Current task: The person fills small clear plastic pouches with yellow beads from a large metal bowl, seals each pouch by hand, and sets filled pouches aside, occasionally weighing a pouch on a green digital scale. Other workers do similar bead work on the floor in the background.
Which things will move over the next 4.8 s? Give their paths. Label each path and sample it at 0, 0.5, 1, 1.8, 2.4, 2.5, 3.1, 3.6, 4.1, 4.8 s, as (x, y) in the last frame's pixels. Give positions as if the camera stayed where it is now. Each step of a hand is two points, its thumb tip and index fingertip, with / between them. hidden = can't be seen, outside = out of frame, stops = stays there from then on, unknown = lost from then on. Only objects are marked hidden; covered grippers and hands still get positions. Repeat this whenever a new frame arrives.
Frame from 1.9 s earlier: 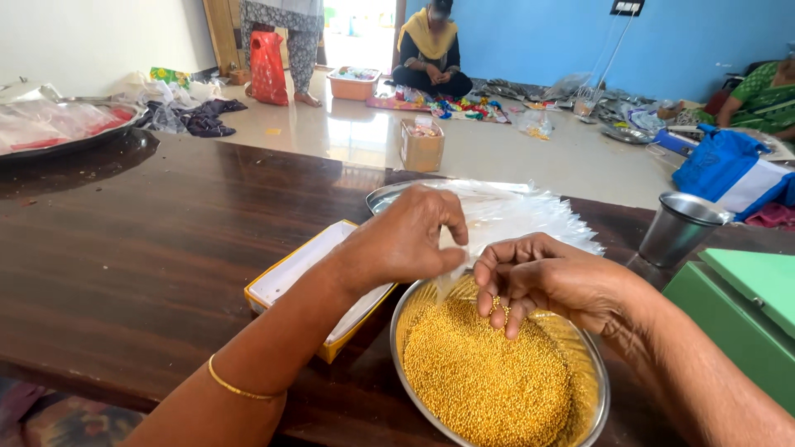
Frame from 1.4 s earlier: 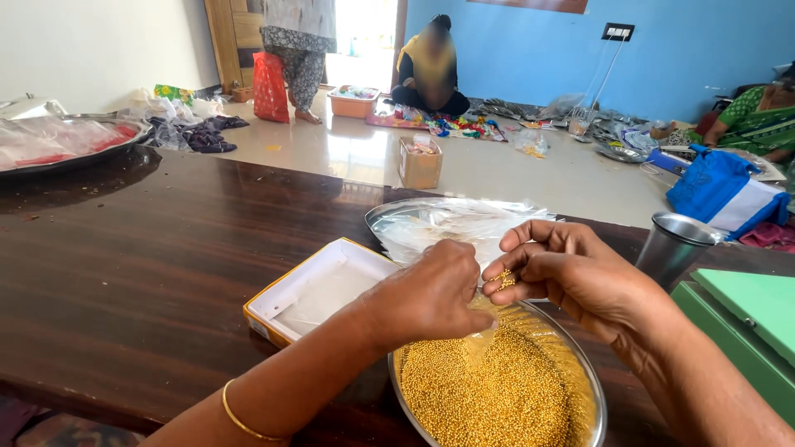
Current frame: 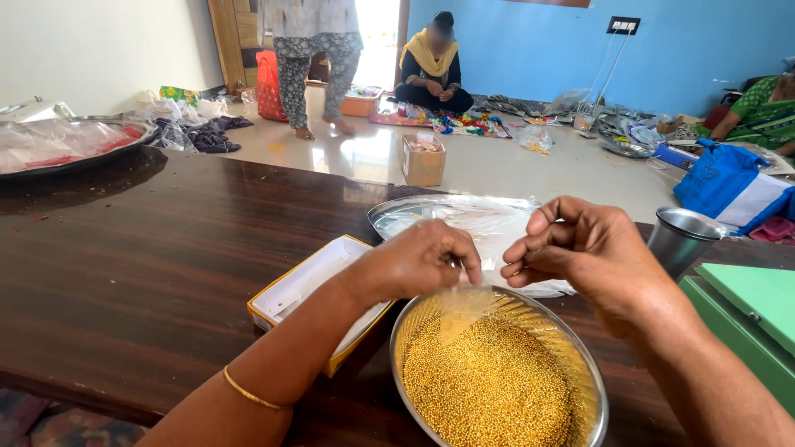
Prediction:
small clear plastic pouch: (465, 308) (480, 286) (489, 316) (480, 312) (478, 297) (482, 295) (501, 272) (499, 273) (478, 283) (470, 299)
left hand: (465, 286)/(472, 282) (454, 256)/(469, 253) (495, 318)/(481, 288) (472, 288)/(478, 284) (479, 251)/(487, 252) (478, 224)/(486, 229) (484, 280)/(496, 219) (485, 270)/(492, 237) (483, 247)/(485, 259) (488, 260)/(487, 267)
right hand: (527, 249)/(530, 237) (515, 294)/(515, 277) (535, 254)/(533, 242) (524, 276)/(519, 266) (511, 288)/(509, 286) (519, 279)/(514, 275) (524, 260)/(525, 262) (509, 271)/(509, 270) (501, 289)/(497, 275) (496, 292)/(488, 286)

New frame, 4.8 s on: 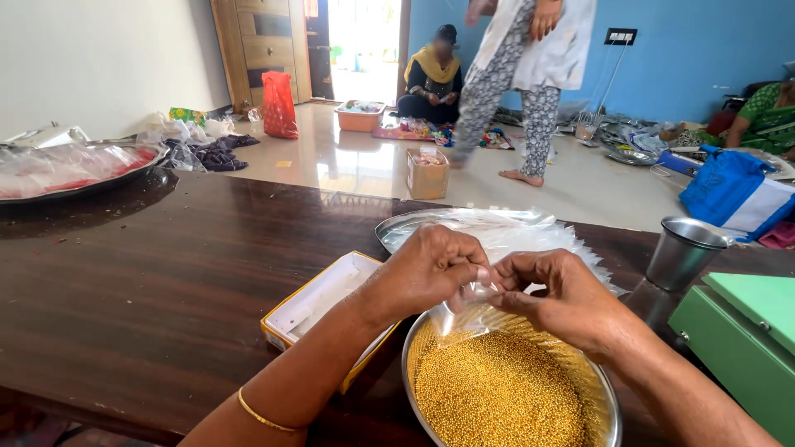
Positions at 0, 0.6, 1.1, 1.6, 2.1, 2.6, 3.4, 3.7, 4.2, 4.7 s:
small clear plastic pouch: (470, 310) (487, 292) (490, 293) (495, 301) (497, 294) (498, 297) (492, 283) (697, 255) outside outside
left hand: (485, 271)/(484, 278) (477, 279)/(479, 264) (466, 277)/(485, 256) (484, 281)/(485, 271) (484, 270)/(484, 273) (465, 273)/(468, 283) (469, 267)/(478, 248) (437, 248)/(443, 231) (423, 242)/(430, 231) (400, 232)/(402, 220)
right hand: (495, 302)/(487, 297) (506, 284)/(504, 277) (517, 272)/(508, 263) (523, 269)/(508, 256) (509, 296)/(493, 257) (521, 285)/(502, 260) (526, 278)/(516, 276) (773, 245)/(759, 238) outside outside

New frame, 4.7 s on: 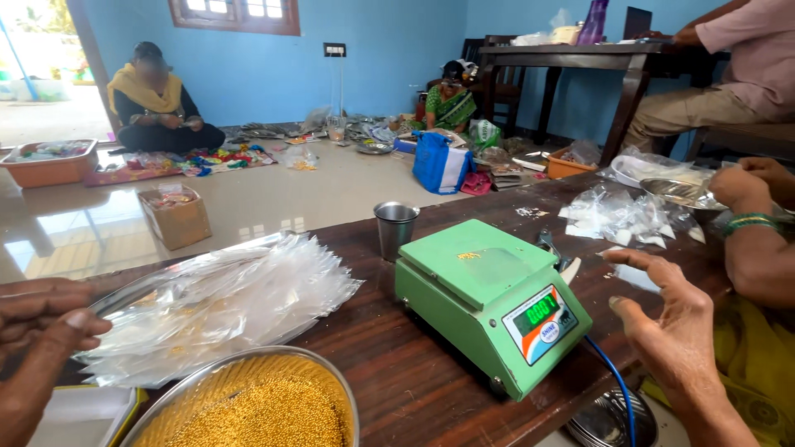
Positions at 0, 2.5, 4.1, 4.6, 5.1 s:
small clear plastic pouch: hidden hidden outside (80, 314) (96, 280)
left hand: (78, 311)/(80, 292) (48, 322)/(47, 331) (59, 390)/(39, 380) (36, 318)/(1, 297) (37, 309)/(27, 261)
right hand: (618, 306)/(609, 258) (315, 233)/(309, 227) unknown

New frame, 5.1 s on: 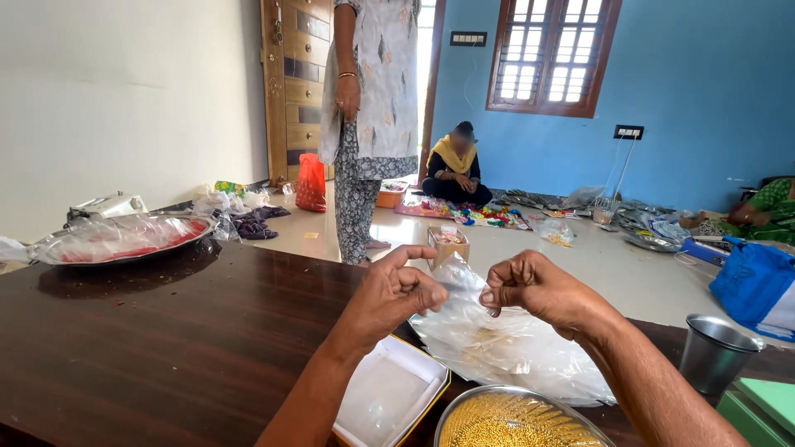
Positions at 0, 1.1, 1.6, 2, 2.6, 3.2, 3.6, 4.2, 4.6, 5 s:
small clear plastic pouch: (458, 283) (451, 291) (459, 296) (472, 316) (472, 339) (457, 376) (467, 397) (496, 425) (499, 431) (502, 406)
left hand: (439, 288)/(434, 258) (452, 297)/(442, 269) (462, 295)/(452, 277) (458, 313)/(459, 315) (462, 334)/(459, 331) (461, 360)/(452, 354) (463, 368)/(474, 367) (497, 423)/(466, 394) (499, 430)/(465, 399) (489, 344)/(453, 374)
right hand: (479, 302)/(497, 310) (451, 300)/(447, 286) (452, 312)/(434, 285) (486, 322)/(471, 287) (483, 342)/(482, 320) outside (522, 388)/(506, 390) (521, 374)/(513, 356) (506, 388)/(506, 364) (530, 402)/(519, 382)

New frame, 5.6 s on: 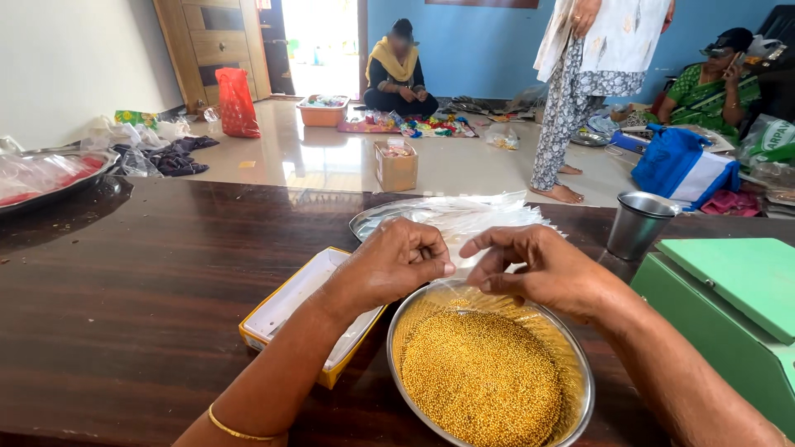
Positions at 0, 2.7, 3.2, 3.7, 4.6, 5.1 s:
small clear plastic pouch: (462, 288) outside outside outside outside outside
right hand: (483, 284)/(464, 262) outside outside outside outside outside

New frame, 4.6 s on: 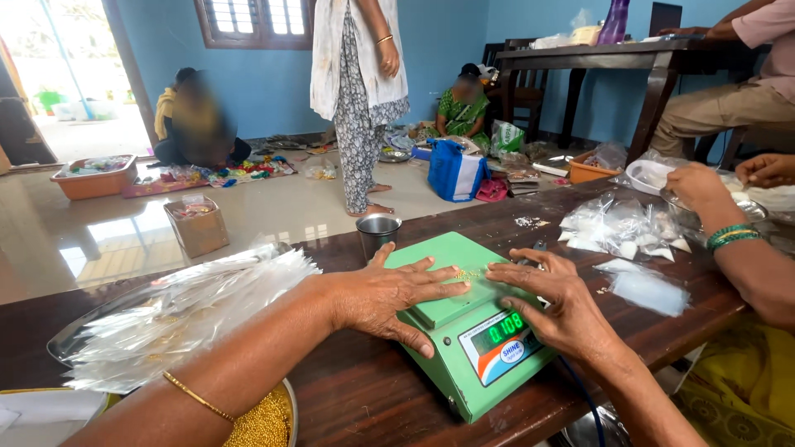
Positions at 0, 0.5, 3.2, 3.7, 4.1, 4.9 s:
small clear plastic pouch: (475, 281) (499, 277) hidden hidden hidden hidden
small clear plastic pouch: hidden hidden outside (13, 345) (30, 340) (52, 358)
left hand: (426, 362)/(465, 288) (245, 290)/(271, 175) outside outside/(1, 349) outside (27, 352)/(19, 377)
right hand: (505, 308)/(490, 276) (527, 254)/(517, 252) (190, 188)/(183, 182) (56, 341)/(68, 341) (75, 327)/(88, 323) (64, 346)/(81, 353)

